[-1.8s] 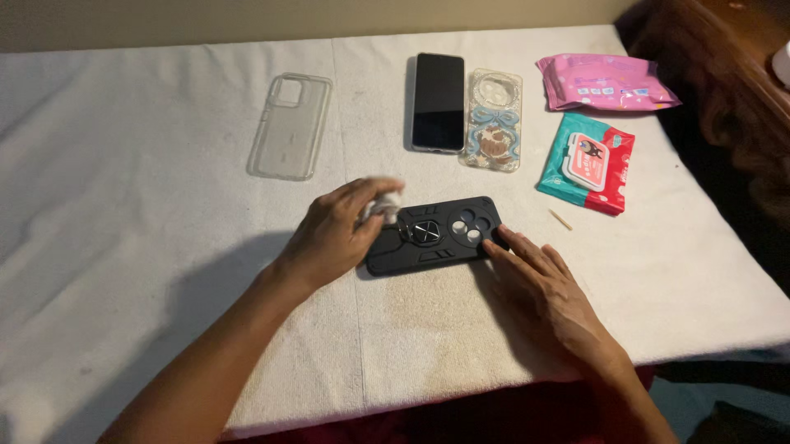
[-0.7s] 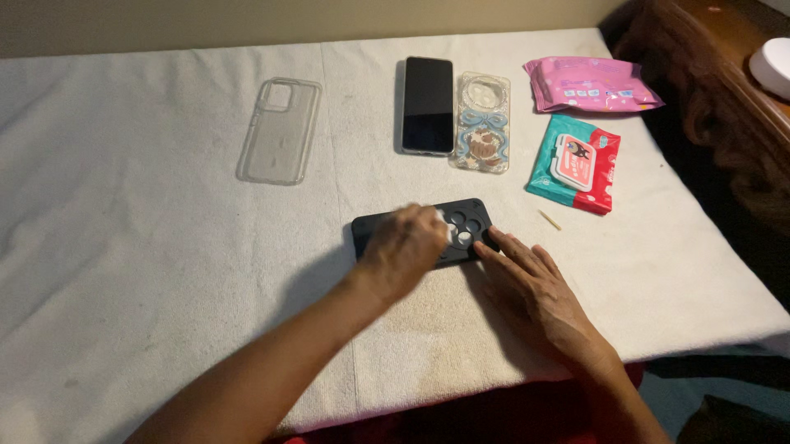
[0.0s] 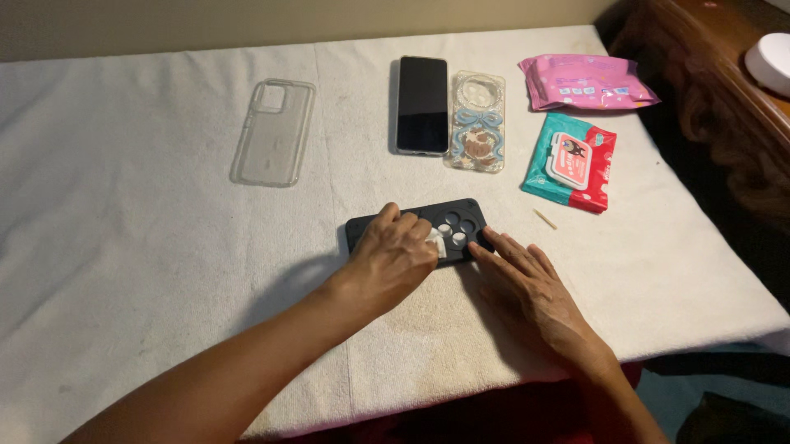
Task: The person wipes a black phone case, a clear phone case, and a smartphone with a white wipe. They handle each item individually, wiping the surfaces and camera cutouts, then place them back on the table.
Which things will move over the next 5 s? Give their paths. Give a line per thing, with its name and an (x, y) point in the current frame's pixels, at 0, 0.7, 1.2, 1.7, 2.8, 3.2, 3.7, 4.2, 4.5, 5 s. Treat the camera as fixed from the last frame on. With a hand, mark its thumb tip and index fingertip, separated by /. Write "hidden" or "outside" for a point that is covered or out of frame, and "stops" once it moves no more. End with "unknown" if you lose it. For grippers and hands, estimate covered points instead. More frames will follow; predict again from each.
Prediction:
black phone case: (417, 236) (414, 235) (411, 236) (415, 234) (437, 247) stops
white wipe: (434, 242) (446, 222) (438, 238) (428, 257) (380, 247) (452, 220) (403, 232) (458, 228) (459, 221) (464, 217)
left hand: (423, 247)/(412, 254) (424, 215)/(430, 223) (464, 216)/(467, 223) (406, 277)/(426, 265) (391, 253)/(390, 241) (448, 222)/(454, 218) (403, 240)/(408, 235) (438, 243)/(448, 238) (450, 236)/(457, 234) (442, 233)/(449, 230)
right hand: (492, 287)/(474, 247) (487, 292)/(472, 249) (530, 271)/(483, 248) (520, 271)/(484, 253) (486, 286)/(474, 250) (490, 290)/(472, 252) stops

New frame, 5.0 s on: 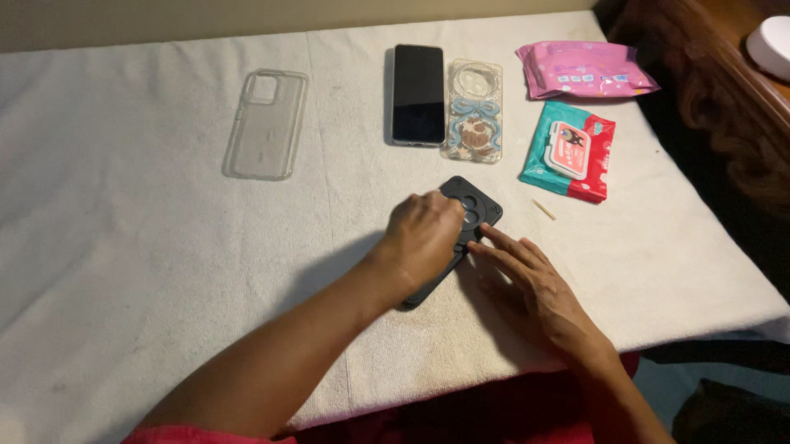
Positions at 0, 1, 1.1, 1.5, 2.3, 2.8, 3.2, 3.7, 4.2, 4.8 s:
black phone case: (437, 241) (438, 240) (436, 242) (435, 244) (437, 243) (440, 242) (437, 242) (383, 169) (350, 102) (357, 96)
white wipe: (460, 210) (445, 210) (460, 232) (457, 216) (463, 216) (471, 179) (445, 186) (357, 131) (323, 63) (244, 71)
left hand: (439, 226)/(445, 223) (419, 223)/(434, 225) (438, 234)/(455, 236) (440, 215)/(448, 223) (449, 210)/(458, 217) (455, 175)/(463, 182) (468, 270)/(441, 195) (406, 196)/(359, 130) (385, 114)/(327, 71) (319, 120)/(248, 74)
right hand: (490, 287)/(472, 245) (490, 287)/(472, 244) (488, 286)/(471, 244) (489, 290)/(471, 248) (491, 290)/(473, 248) (491, 281)/(474, 244) (492, 288)/(477, 249) (488, 291)/(469, 257) (399, 264)/(380, 221) (403, 261)/(386, 220)

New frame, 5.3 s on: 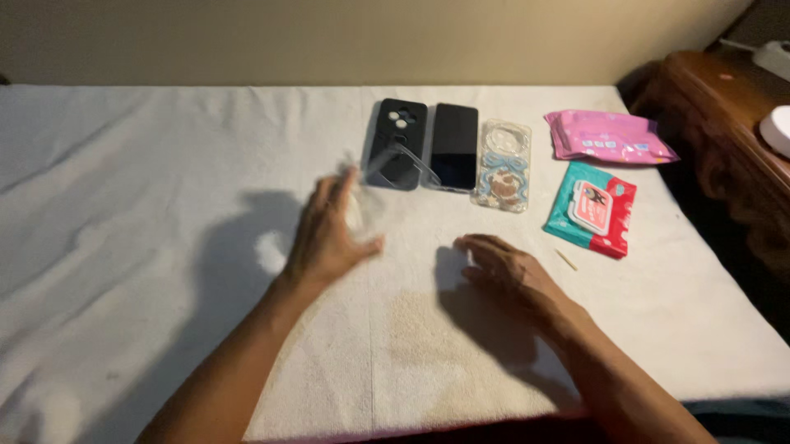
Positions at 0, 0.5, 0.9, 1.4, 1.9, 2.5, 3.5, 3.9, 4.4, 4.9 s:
clear phone case: (380, 195) (445, 269) (441, 263) (440, 265) (447, 265) (442, 270) (439, 272) (438, 271) (440, 270) (446, 267)
white wipe: (348, 169) (447, 236) (477, 249) (509, 252) (475, 238) (433, 246) (455, 270) (453, 289) (470, 278) (452, 251)
left hand: (381, 248)/(346, 169) (435, 273)/(444, 245) (469, 265)/(476, 263) (499, 268)/(503, 263) (460, 243)/(469, 239) (420, 257)/(424, 255) (446, 283)/(444, 272) (447, 293)/(448, 283) (455, 272)/(461, 275) (451, 259)/(459, 261)
right hand: (470, 273)/(463, 243) (514, 316)/(509, 270) (510, 312)/(514, 267) (520, 308)/(513, 266) (516, 309)/(511, 267) stops

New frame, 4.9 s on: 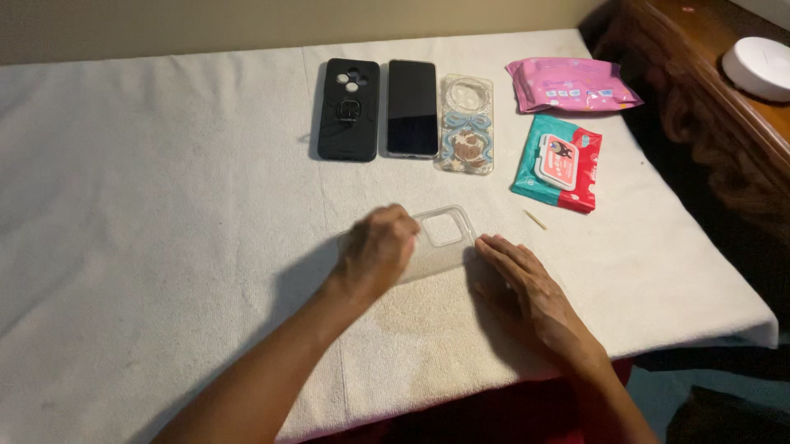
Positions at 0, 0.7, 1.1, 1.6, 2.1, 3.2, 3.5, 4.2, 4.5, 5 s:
white wipe: (416, 231) (478, 257) (460, 207) (431, 230) (413, 237) (373, 259) (366, 277) (415, 238) (405, 220) (420, 230)
left hand: (416, 239)/(425, 240) (475, 259)/(477, 258) (455, 197)/(458, 208) (425, 241)/(433, 234) (400, 233)/(406, 232) (376, 258)/(383, 253) (364, 290)/(372, 286) (403, 228)/(406, 227) (403, 213)/(407, 211) (407, 223)/(410, 236)
right hand: (484, 290)/(480, 245) (493, 285)/(488, 249) (484, 289)/(487, 250) (486, 291)/(481, 248) (468, 305)/(452, 256) (452, 307)/(455, 259) stops

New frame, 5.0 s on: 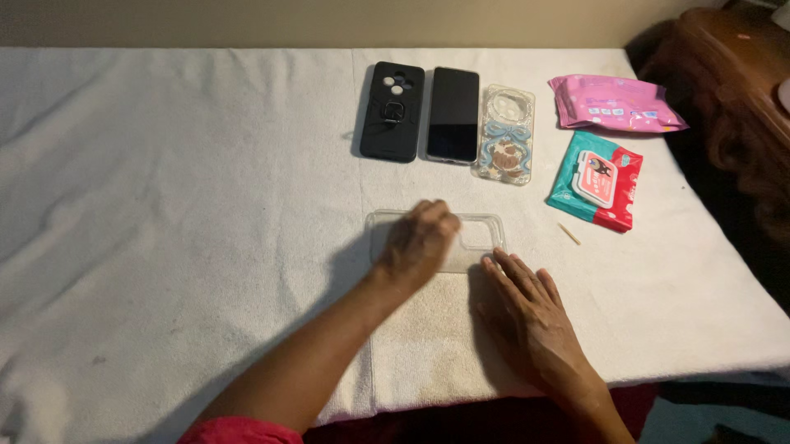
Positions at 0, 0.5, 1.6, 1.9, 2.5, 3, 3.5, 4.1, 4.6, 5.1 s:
white wipe: (457, 229) (412, 260) (440, 264) (487, 253) hidden hidden (473, 244) (483, 223) (459, 207) (481, 229)
left hand: (445, 222)/(446, 235) (405, 265)/(408, 262) (403, 278)/(402, 206) (416, 293)/(403, 218) (398, 279)/(401, 208) (377, 279)/(401, 200) (421, 298)/(401, 239) (398, 239)/(412, 241) stops
right hand: (486, 312)/(488, 260) (485, 311)/(485, 261) (439, 297)/(429, 275) (494, 263)/(484, 254) (459, 261)/(431, 253) (398, 281)/(384, 262) (486, 256)/(477, 245) (482, 231)/(476, 214) (470, 219)/(463, 204) (468, 217)/(457, 207)

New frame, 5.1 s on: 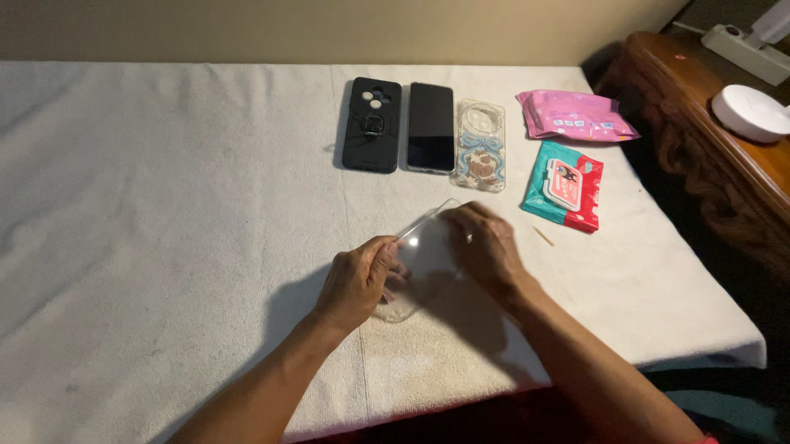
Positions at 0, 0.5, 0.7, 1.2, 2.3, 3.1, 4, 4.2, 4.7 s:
clear phone case: (423, 259) (427, 245) (428, 247) (429, 251) (442, 263) (439, 258) (440, 258) (432, 264) (432, 260)
white wipe: (467, 234) (463, 289) (427, 265) (465, 215) (490, 217) (421, 265) (427, 234) (429, 228) (442, 214)
left hand: (390, 246)/(402, 245) (389, 244)/(402, 244) (394, 248)/(403, 241) (394, 254)/(403, 246) (436, 311)/(432, 270) (404, 301)/(414, 226) (399, 311)/(407, 216) (426, 333)/(406, 218) (428, 329)/(402, 215)
right hand: (453, 224)/(443, 215) (447, 287)/(431, 276) (442, 279)/(428, 270) (474, 216)/(467, 204) (504, 231)/(499, 221) (438, 302)/(421, 288) (406, 295)/(397, 284) (436, 242)/(431, 238) (452, 217)/(444, 212)

